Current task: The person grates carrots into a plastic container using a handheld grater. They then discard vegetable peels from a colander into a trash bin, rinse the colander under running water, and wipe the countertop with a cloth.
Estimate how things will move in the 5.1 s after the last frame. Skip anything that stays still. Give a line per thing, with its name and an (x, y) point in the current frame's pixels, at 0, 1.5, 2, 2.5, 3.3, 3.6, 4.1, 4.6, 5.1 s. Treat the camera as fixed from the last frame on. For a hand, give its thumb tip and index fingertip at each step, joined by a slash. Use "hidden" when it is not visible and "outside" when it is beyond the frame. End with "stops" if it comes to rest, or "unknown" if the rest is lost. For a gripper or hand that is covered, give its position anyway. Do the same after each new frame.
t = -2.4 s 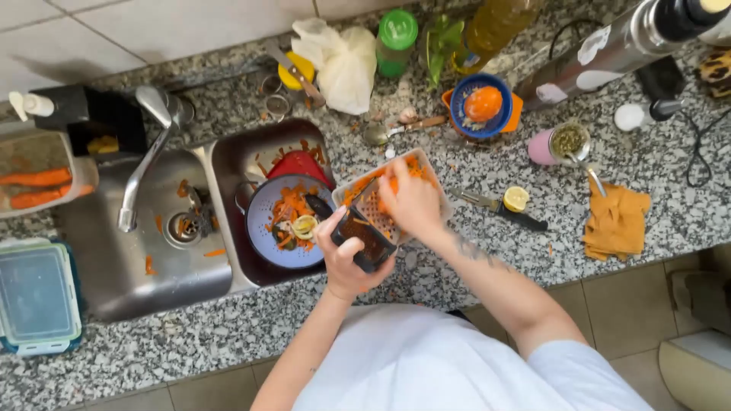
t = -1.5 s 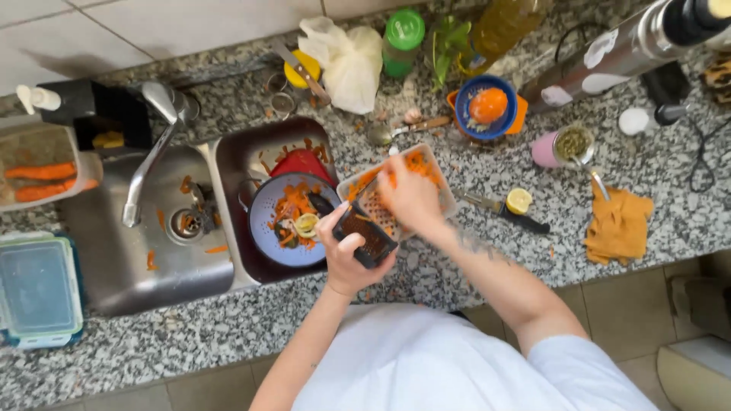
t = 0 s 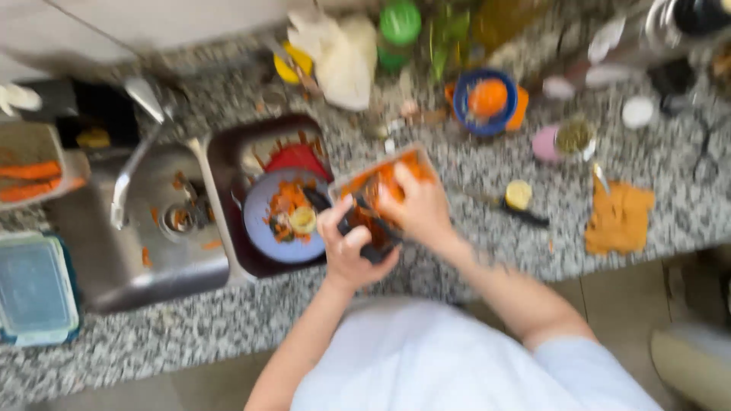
metal box grater with black handle: (369, 223) (360, 237) (360, 231) (366, 227) (360, 230) (355, 234) (355, 231) (362, 227) (362, 228)
left hand: (397, 246)/(365, 240) (384, 263)/(347, 263) (383, 255)/(346, 256) (388, 250)/(355, 251) (388, 255)/(350, 252) (383, 256)/(345, 253) (384, 251)/(345, 252) stops
right hand: (373, 187)/(391, 178) (378, 184)/(390, 186) (370, 186)/(382, 186) (379, 180)/(393, 181) (360, 203)/(375, 204) (363, 199)/(376, 201) (356, 205)/(371, 207) (377, 172)/(388, 176) (374, 182)/(390, 184)

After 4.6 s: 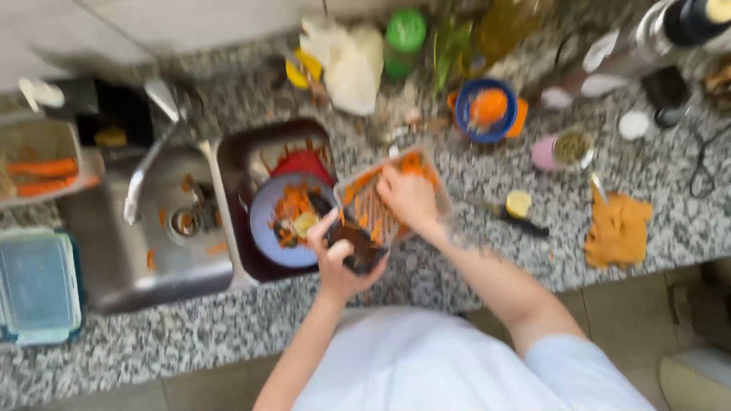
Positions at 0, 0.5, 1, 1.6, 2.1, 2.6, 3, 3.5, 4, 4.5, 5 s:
metal box grater with black handle: (363, 229) (363, 231) (363, 229) (361, 225) (366, 225) (373, 236) (383, 236) (437, 226) (370, 253) (345, 258) (383, 245)
small carrot piece: hidden hidden hidden (379, 200) (392, 192) (394, 200) (405, 203) (464, 198) (447, 202) (428, 206) (408, 211)
left hand: (385, 254)/(349, 251) (381, 250)/(348, 255) (384, 249)/(349, 252) (385, 252)/(350, 250) (384, 247)/(352, 247) (392, 251)/(359, 252) (397, 252)/(364, 251) (448, 249)/(426, 237) (385, 265)/(351, 270) (360, 270)/(324, 276) (396, 263)/(363, 266)
right hand: (378, 181)/(389, 184) (376, 189)/(391, 192) (377, 186)/(391, 193) (380, 176)/(392, 183) (382, 205)/(383, 191) (385, 216)/(385, 194) (402, 217)/(401, 192) (468, 199)/(471, 185) (430, 188)/(428, 178) (399, 212)/(391, 202) (411, 207)/(411, 199)

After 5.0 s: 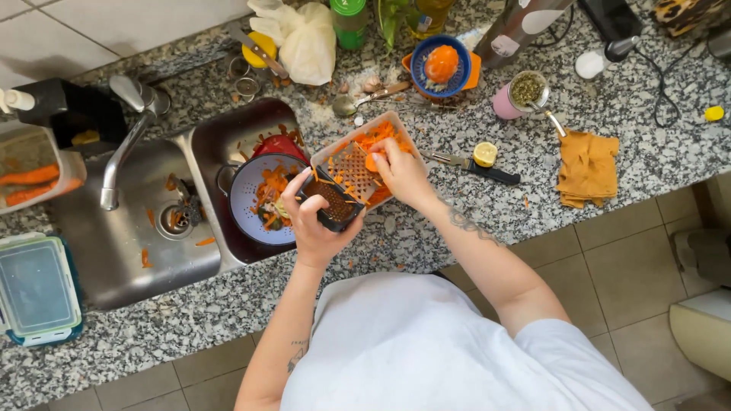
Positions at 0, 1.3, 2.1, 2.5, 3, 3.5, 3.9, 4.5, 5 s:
small carrot piece: (372, 162) (352, 169) (361, 163) hidden hidden hidden hidden hidden hidden
right hand: (374, 157)/(374, 151) (347, 166)/(354, 163) (349, 160)/(360, 161) (344, 166)/(355, 165) (334, 167)/(346, 166) (341, 156)/(353, 151) (339, 158)/(348, 147) (348, 146)/(364, 164) (340, 154)/(363, 169)

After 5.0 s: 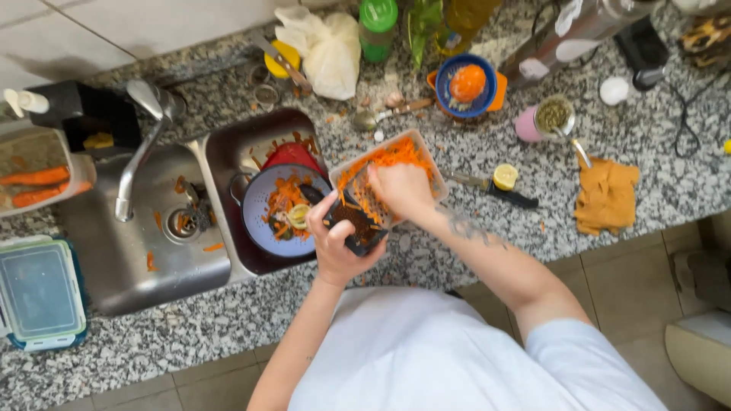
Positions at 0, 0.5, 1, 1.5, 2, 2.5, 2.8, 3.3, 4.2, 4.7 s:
metal box grater with black handle: (360, 211) (360, 209) (356, 212) (360, 214) (359, 212) (359, 212) (359, 216) (364, 218) (386, 203) (379, 193)
left hand: (382, 234)/(350, 235) (379, 230)/(346, 234) (380, 228)/(346, 231) (382, 233)/(348, 234) (380, 234)/(348, 233) (378, 233)/(347, 236) (378, 239)/(347, 242) (382, 238)/(351, 242) (407, 221)/(379, 216) (391, 209)/(359, 204)
right hand: (364, 174)/(386, 189) (363, 173)/(384, 184) (350, 181)/(375, 196) (357, 184)/(379, 195) (356, 183)/(377, 196) (372, 190)/(374, 182) (387, 170)/(390, 161) (367, 169)/(355, 162) (399, 182)/(377, 165) (413, 189)/(407, 178)

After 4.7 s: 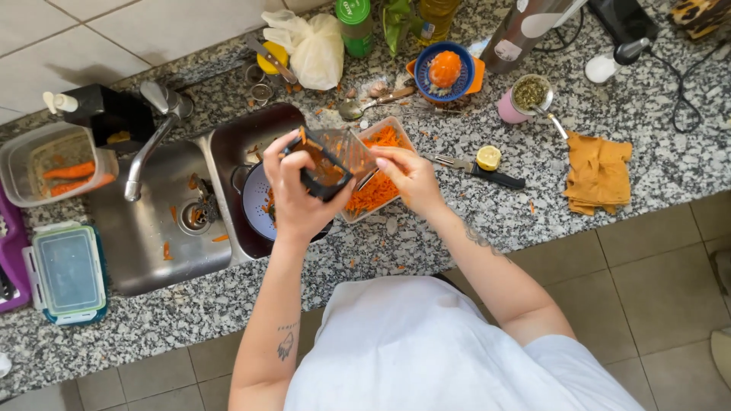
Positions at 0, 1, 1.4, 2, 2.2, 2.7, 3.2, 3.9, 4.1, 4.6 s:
metal box grater with black handle: (332, 160) (364, 180) (363, 177) (338, 127) (347, 124) (320, 129) (318, 112) (203, 219) (171, 254) (93, 275)
left hand: (349, 177)/(312, 168) (378, 198)/(349, 180) (379, 193)/(352, 174) (360, 147)/(266, 84) (342, 153)/(295, 84) (295, 122)/(312, 142) (302, 113)/(302, 126) (211, 232)/(182, 246) (193, 260)/(145, 273) (111, 289)/(53, 289)
right hand: (377, 163)/(372, 153) (397, 152)/(372, 124) (382, 161)/(360, 142) (349, 165)/(375, 95) (362, 153)/(365, 63) (351, 174)/(344, 167) (349, 158)/(339, 139) (375, 176)/(364, 162) (362, 186)/(346, 169) (349, 175)/(347, 175)

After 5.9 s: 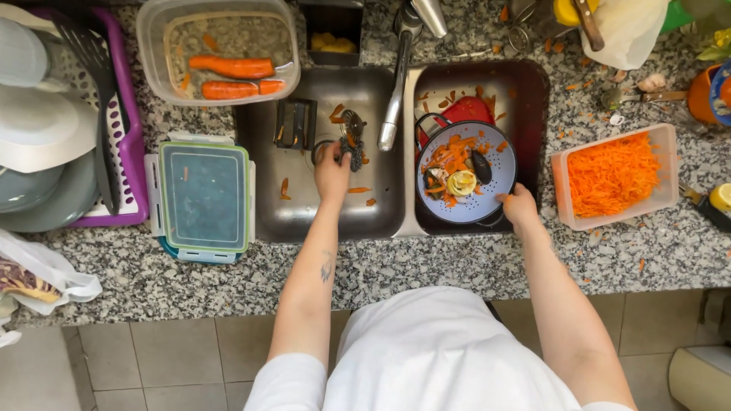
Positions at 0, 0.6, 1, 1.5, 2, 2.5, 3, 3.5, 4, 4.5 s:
lavender colander with vegetable peels: (466, 172) (467, 174) (466, 171) (474, 161) (479, 157) stops
left hand: (350, 154)/(339, 145) (332, 124)/(332, 117) (338, 126)/(339, 118) (336, 152)/(329, 144) (487, 182)/(482, 177) (639, 210)/(643, 193) (647, 217)/(638, 197) (629, 195)/(626, 195) outside (624, 209)/(620, 212)
right hand: (495, 194)/(509, 186) (499, 192)/(516, 183) (502, 194)/(510, 185) (499, 199)/(516, 192) (618, 205)/(616, 194) (658, 179)/(666, 152) (685, 198)/(681, 184) (687, 191)/(679, 180) (681, 198)/(675, 198) (683, 194)/(669, 182)

